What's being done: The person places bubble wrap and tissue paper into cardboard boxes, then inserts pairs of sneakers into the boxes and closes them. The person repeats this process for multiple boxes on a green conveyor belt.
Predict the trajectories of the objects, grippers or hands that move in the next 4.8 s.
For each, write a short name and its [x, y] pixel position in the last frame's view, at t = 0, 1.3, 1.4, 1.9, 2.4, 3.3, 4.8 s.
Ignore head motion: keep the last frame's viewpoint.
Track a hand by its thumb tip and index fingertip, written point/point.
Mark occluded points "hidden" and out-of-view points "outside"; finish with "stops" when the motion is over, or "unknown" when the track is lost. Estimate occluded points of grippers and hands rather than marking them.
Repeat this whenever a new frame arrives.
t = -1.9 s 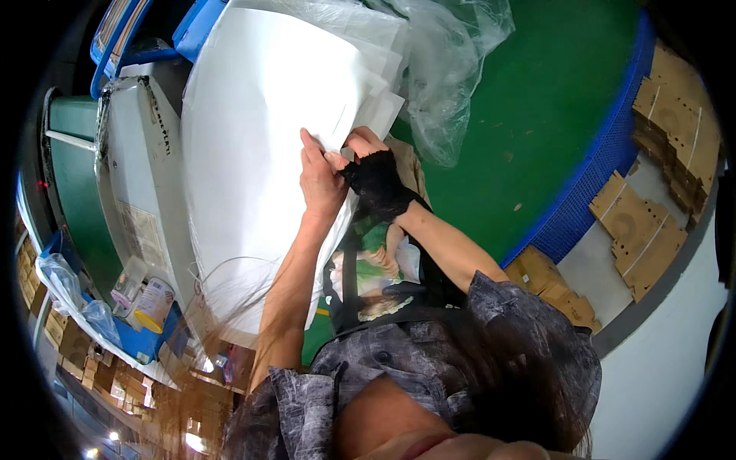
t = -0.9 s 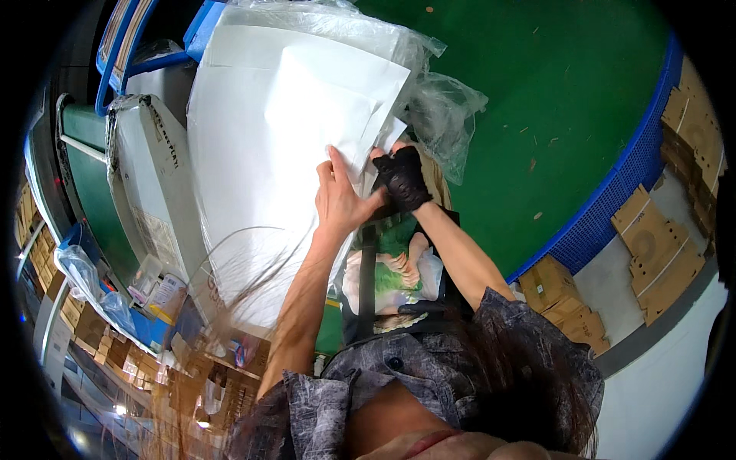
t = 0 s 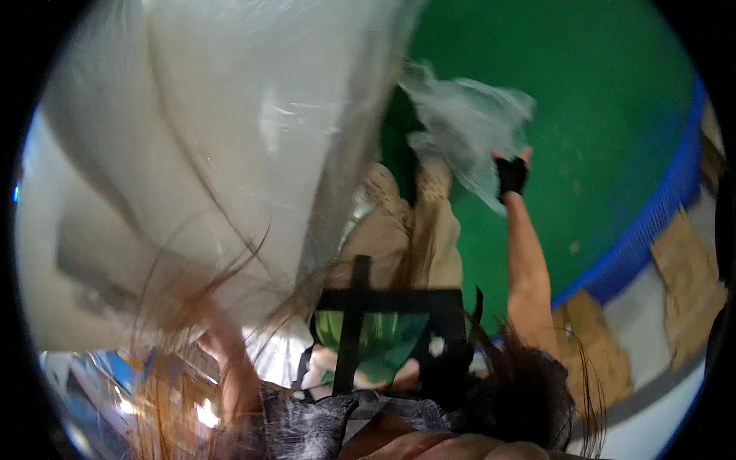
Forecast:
bunch of large white tissue paper sheets: [149, 219] [174, 285] [171, 281] [166, 267] [166, 247] [150, 276] [140, 360]
clear plastic bag: [469, 127] [270, 214] [233, 226] [420, 180] [441, 178] [88, 237] [144, 231]
left hand: [219, 288]/[215, 271] [178, 262]/[206, 258] [179, 259]/[208, 262] [165, 261]/[198, 270] [169, 267]/[202, 267] [272, 290]/[219, 251] [163, 385]/[158, 378]
right hand: [493, 157]/[525, 150] [210, 263]/[219, 185] [187, 258]/[204, 179] [432, 97]/[437, 80] [335, 132]/[365, 89] [144, 278]/[150, 244] unknown

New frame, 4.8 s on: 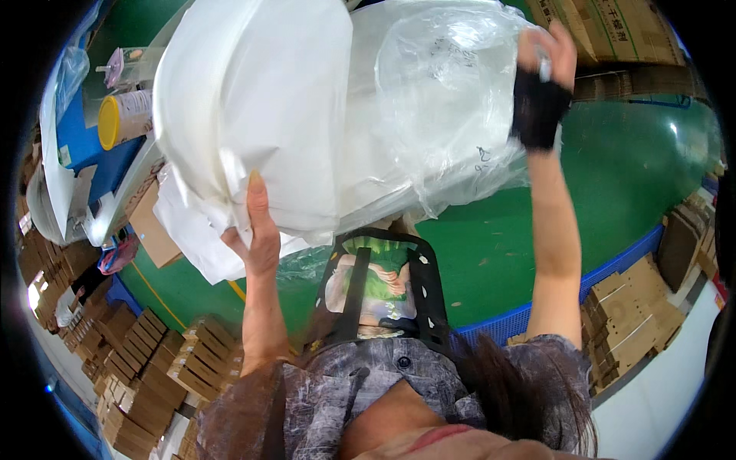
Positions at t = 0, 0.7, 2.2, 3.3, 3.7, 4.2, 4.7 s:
bunch of large white tissue paper sheets: [253, 132] [255, 105] [292, 122] [282, 111] [283, 115] [389, 127] [404, 122]
clear plastic bag: [449, 103] [488, 122] [463, 110] [454, 118] [442, 114] [520, 119] [531, 121]
left hand: [259, 179]/[246, 169] [252, 178]/[247, 163] [292, 195]/[255, 162] [267, 198]/[238, 166] [295, 206]/[266, 170] [438, 199]/[456, 180] [460, 176]/[498, 166]
right hand: [505, 51]/[526, 35] [371, 74]/[366, 56] [392, 132]/[391, 127] [348, 177]/[360, 148] [335, 147]/[335, 142] [462, 210]/[463, 201] [555, 154]/[559, 152]

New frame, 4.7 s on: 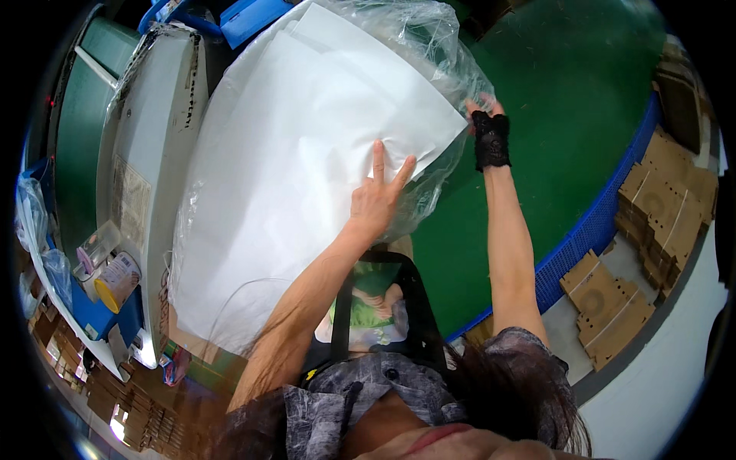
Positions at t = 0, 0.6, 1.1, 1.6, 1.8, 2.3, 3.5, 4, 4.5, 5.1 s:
bunch of large white tissue paper sheets: [305, 172] [286, 190] [288, 183] [280, 188] [272, 183] [275, 199] [258, 251] [235, 261] [256, 249] [256, 249]
clear plastic bag: [443, 75] [429, 49] [433, 54] [412, 44] [408, 54] [440, 60] stops
left hand: [382, 190]/[411, 159] [396, 186]/[416, 158] [399, 189]/[383, 149] [356, 57]/[297, 73] [350, 68]/[321, 69] [330, 149]/[301, 159] [285, 307]/[296, 296] [251, 308]/[260, 310] [320, 298]/[326, 297] [433, 300]/[429, 303]
right hand: [469, 104]/[478, 95] [394, 76]/[397, 64] [350, 16]/[338, 7] [309, 15]/[322, 22] [310, 28]/[320, 34] [249, 49]/[231, 35] [306, 152]/[278, 156] [306, 138]/[279, 139] [300, 134]/[273, 136] [350, 279]/[338, 284]

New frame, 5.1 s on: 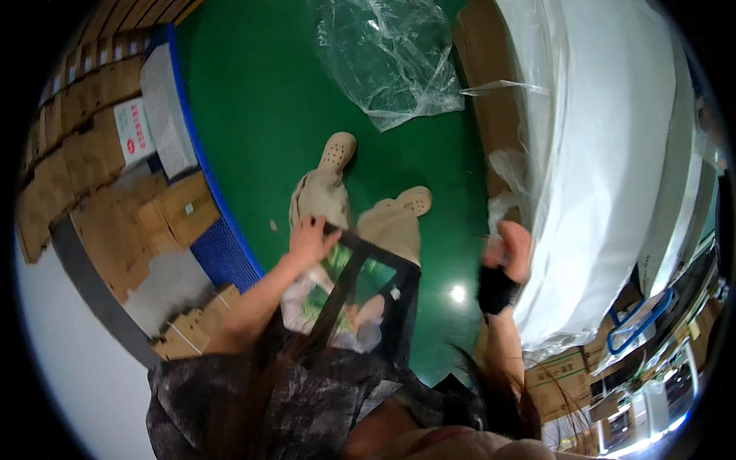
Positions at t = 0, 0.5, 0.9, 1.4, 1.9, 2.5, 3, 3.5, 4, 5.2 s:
bunch of large white tissue paper sheets: [604, 172] [604, 172] [604, 172] [604, 172] [604, 172] [604, 172] [604, 172] [604, 172] [604, 172] [615, 120]
clear plastic bag: [389, 55] [390, 55] [353, 81] [384, 222] [392, 232] [367, 257] [398, 314] [396, 378] [454, 438] [185, 125]
left hand: [338, 234]/[323, 215] [291, 213]/[278, 191] [299, 198]/[277, 172] [301, 117]/[307, 121] [260, 83]/[265, 78] [399, 293]/[426, 268] [335, 379]/[370, 344] [343, 386]/[368, 388] [437, 428]/[458, 413] [127, 172]/[144, 158]
right hand: [501, 234]/[512, 222] [414, 103]/[413, 108] [414, 190]/[413, 187] [446, 352]/[441, 339] [457, 349]/[446, 338] [447, 298]/[442, 287] [389, 321]/[389, 305] [368, 394]/[373, 381] [420, 416]/[439, 401] [539, 42]/[569, 42]

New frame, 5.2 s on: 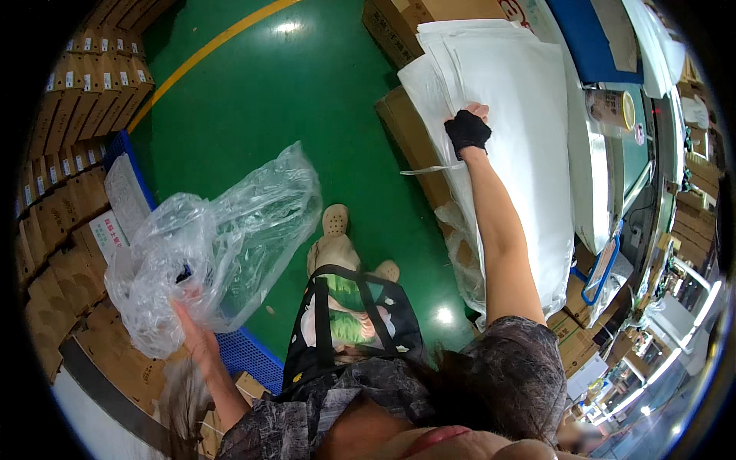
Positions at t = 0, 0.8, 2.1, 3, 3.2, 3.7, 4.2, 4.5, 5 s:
bunch of large white tissue paper sheets: [517, 155] [531, 161] [602, 192] [595, 213] [592, 207] [581, 194] [526, 148] [503, 144] [524, 158]
clear plastic bag: [207, 253] hidden [447, 128] [462, 117] [457, 105] hidden hidden hidden hidden
left hand: [176, 303]/[179, 287] [169, 285]/[172, 264] [426, 32]/[414, 41] [542, 174]/[542, 162] [517, 171]/[521, 165] unknown
right hand: [451, 120]/[474, 111] [542, 127]/[542, 125] [604, 222]/[606, 223] [614, 240]/[614, 247] [591, 244]/[596, 243] [559, 241]/[558, 227] [481, 171]/[481, 164] [442, 152]/[444, 141] [558, 164]/[561, 159]

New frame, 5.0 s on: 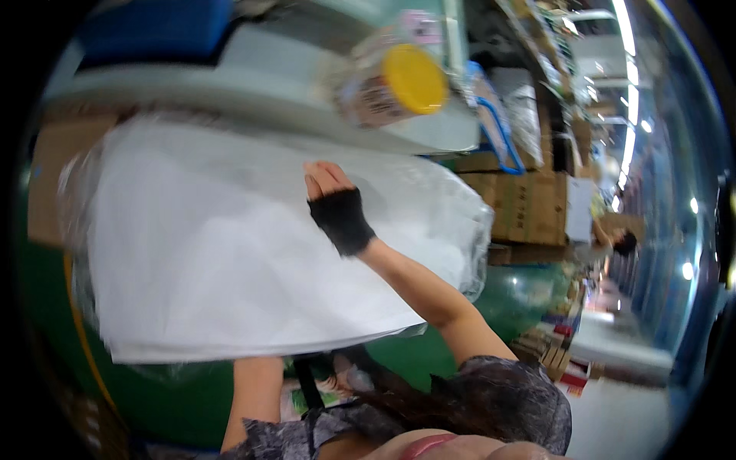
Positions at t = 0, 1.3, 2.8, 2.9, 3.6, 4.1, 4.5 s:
bunch of large white tissue paper sheets: [265, 247] [268, 244] [222, 241] [198, 243] [206, 250] [232, 263] [237, 256]
clear plastic bag: hidden hidden [142, 217] [127, 217] [127, 224] [170, 235] [174, 240]
right hand: [309, 188]/[306, 178] [321, 306]/[319, 278] [181, 162]/[194, 136] [176, 141]/[185, 116] [194, 69]/[199, 69] [253, 146]/[254, 122] [268, 161]/[283, 156]

